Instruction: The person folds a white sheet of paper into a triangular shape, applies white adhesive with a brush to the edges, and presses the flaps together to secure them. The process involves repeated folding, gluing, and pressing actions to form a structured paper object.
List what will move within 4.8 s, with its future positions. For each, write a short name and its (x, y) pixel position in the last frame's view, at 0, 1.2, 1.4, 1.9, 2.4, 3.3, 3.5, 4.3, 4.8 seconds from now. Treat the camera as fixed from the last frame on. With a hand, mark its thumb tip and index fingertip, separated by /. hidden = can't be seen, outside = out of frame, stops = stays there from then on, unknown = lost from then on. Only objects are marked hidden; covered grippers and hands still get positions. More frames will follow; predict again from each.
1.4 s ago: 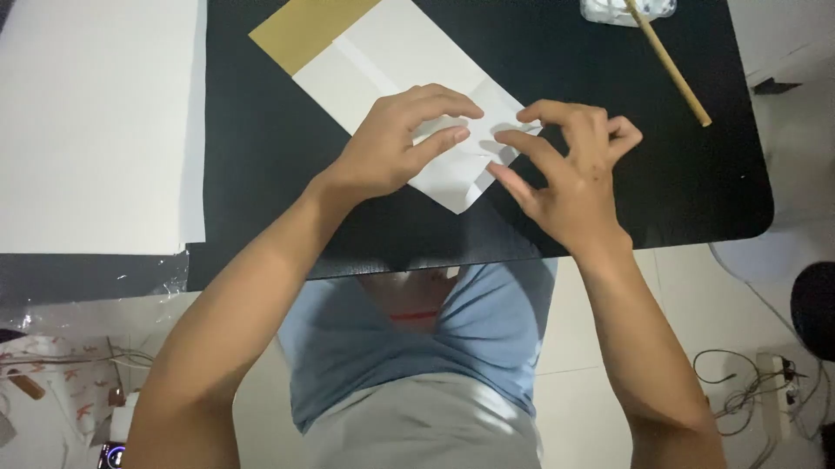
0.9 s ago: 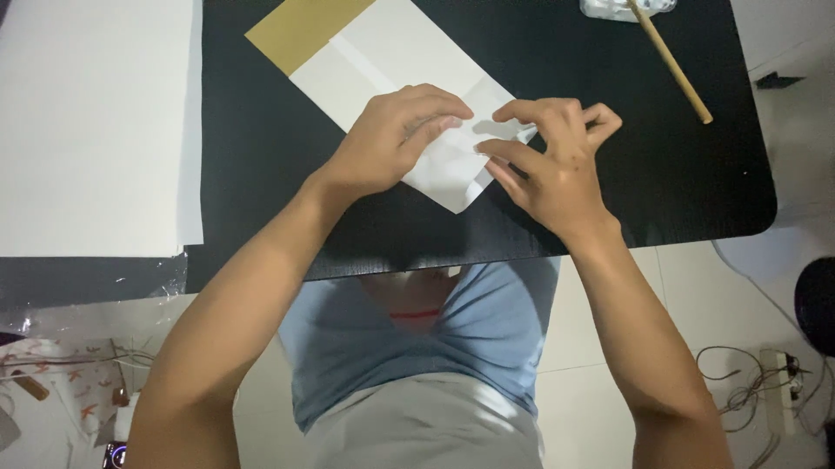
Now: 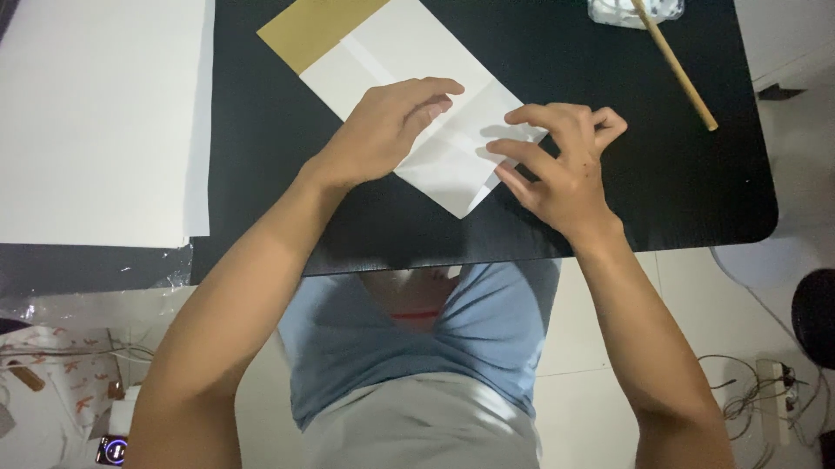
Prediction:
left hand: (439, 100)/(458, 93) (387, 263)/(424, 293) (393, 273)/(430, 308) (446, 284)/(452, 300) (421, 88)/(438, 92) (393, 79)/(413, 92) (394, 94)/(413, 102) (392, 174)/(410, 142) (384, 161)/(387, 154)
right hand: (492, 154)/(495, 146) (489, 160)/(494, 172) (496, 158)/(502, 154) (487, 165)/(507, 167) (467, 150)/(461, 150) (475, 214)/(473, 199) (470, 212)/(470, 205) (452, 204)/(433, 139) (492, 150)/(480, 108)

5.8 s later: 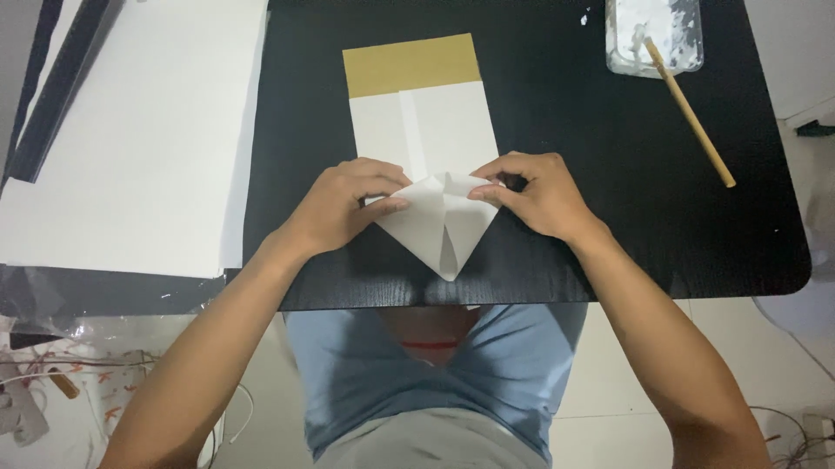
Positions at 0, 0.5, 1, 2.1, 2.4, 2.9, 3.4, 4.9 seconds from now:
left hand: (407, 204)/(416, 200) (424, 203)/(424, 179) (437, 199)/(431, 176) (407, 204)/(411, 189) (403, 205)/(408, 189) (446, 228)/(434, 184) (438, 189)/(436, 185) (464, 197)/(460, 200)

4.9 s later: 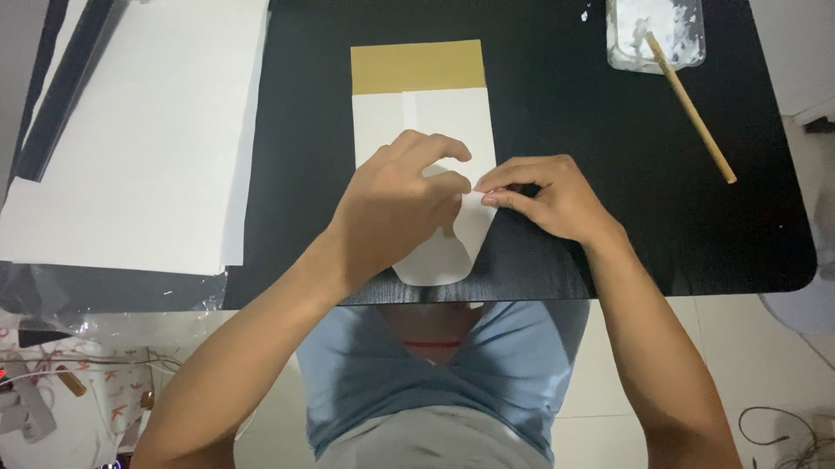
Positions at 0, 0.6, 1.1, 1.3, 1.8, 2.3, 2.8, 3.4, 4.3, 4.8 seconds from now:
left hand: (461, 193)/(457, 196) (449, 198)/(458, 192) (436, 178)/(451, 175) (432, 173)/(453, 170) (372, 216)/(392, 181) (389, 197)/(403, 179) (392, 185)/(398, 178) (408, 189)/(415, 182) (441, 164)/(432, 143) (433, 167)/(436, 156)
right hand: (481, 194)/(469, 189) (477, 195)/(467, 192) (480, 206)/(471, 192) (475, 204)/(472, 190) (477, 198)/(471, 185) (472, 184)/(479, 165) (475, 181)/(469, 166) (465, 187)/(460, 182) (465, 177)/(458, 177) (467, 179)/(460, 179)

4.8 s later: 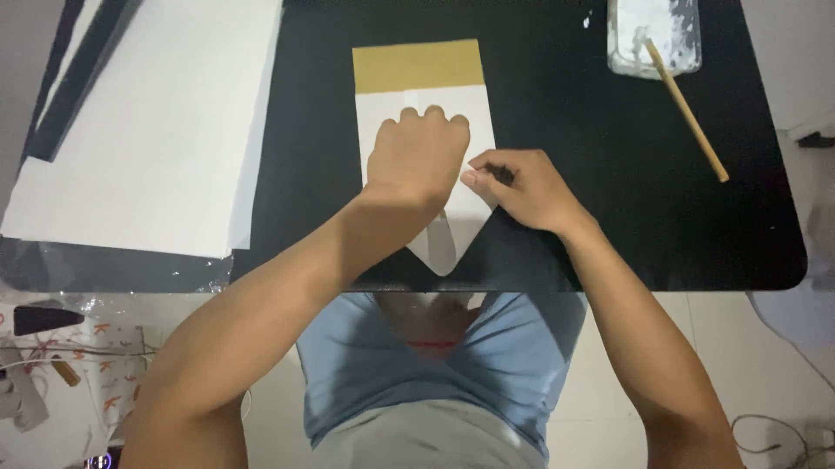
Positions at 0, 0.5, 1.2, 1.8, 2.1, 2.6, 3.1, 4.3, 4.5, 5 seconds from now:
white folded paper bag with a tan band: (425, 150) (426, 149) (426, 138) stops
left hand: (438, 158)/(441, 148) (391, 136)/(404, 123) (388, 165)/(395, 156) (410, 158)/(415, 162) (412, 152)/(415, 156) (405, 163)/(410, 144) (402, 169)/(402, 159) (466, 145)/(462, 125) (447, 134)/(438, 106) (386, 162)/(384, 160)
right hand: (470, 172)/(463, 172) (474, 179)/(467, 170) (472, 165)/(474, 149) (469, 162)/(463, 155) (473, 156)/(468, 142) (467, 157)/(473, 150) (470, 163)/(468, 154) (482, 180)/(490, 173) (484, 180)/(491, 173) (489, 177)/(487, 164)

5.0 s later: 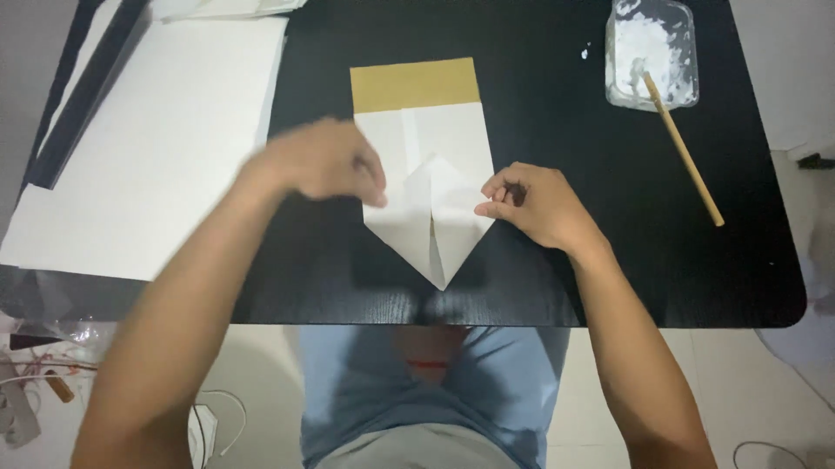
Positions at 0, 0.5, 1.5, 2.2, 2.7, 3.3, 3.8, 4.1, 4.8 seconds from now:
white folded paper bag with a tan band: (425, 165) (424, 164) (426, 161) (426, 159) (427, 159) (425, 157) (424, 152) stops
left hand: (383, 195)/(381, 191) (407, 177)/(407, 176) (433, 162)/(439, 150) (446, 133)/(440, 127) (401, 173)/(406, 167) (426, 150)/(433, 144) (431, 144)/(438, 139) (435, 140)/(439, 139) (423, 134)/(428, 133)
right hand: (486, 208)/(484, 195) (484, 207)/(485, 195) (471, 186)/(468, 175) (455, 166)/(447, 158) (453, 163)/(447, 161) (444, 147)/(442, 142) (436, 145)/(438, 137) (438, 141)/(439, 127) (468, 164)/(457, 138)

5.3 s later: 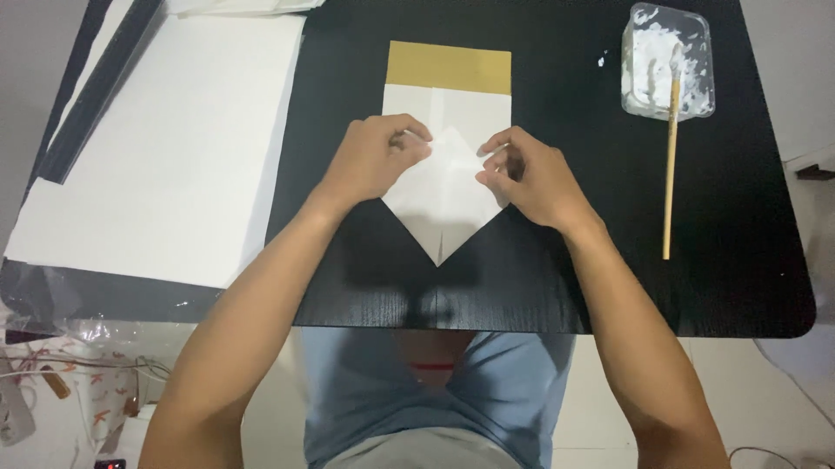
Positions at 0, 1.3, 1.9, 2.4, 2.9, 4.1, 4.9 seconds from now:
left hand: (422, 149)/(429, 136) (403, 181)/(413, 169) (404, 188)/(413, 170) (396, 194)/(412, 173) (397, 192)/(414, 172) (423, 164)/(423, 158) (415, 180)/(426, 181)
right hand: (491, 179)/(483, 153) (507, 249)/(482, 242) (496, 264)/(471, 271) (419, 233)/(407, 216) (454, 276)/(453, 268) (482, 156)/(475, 150) (490, 184)/(473, 181)

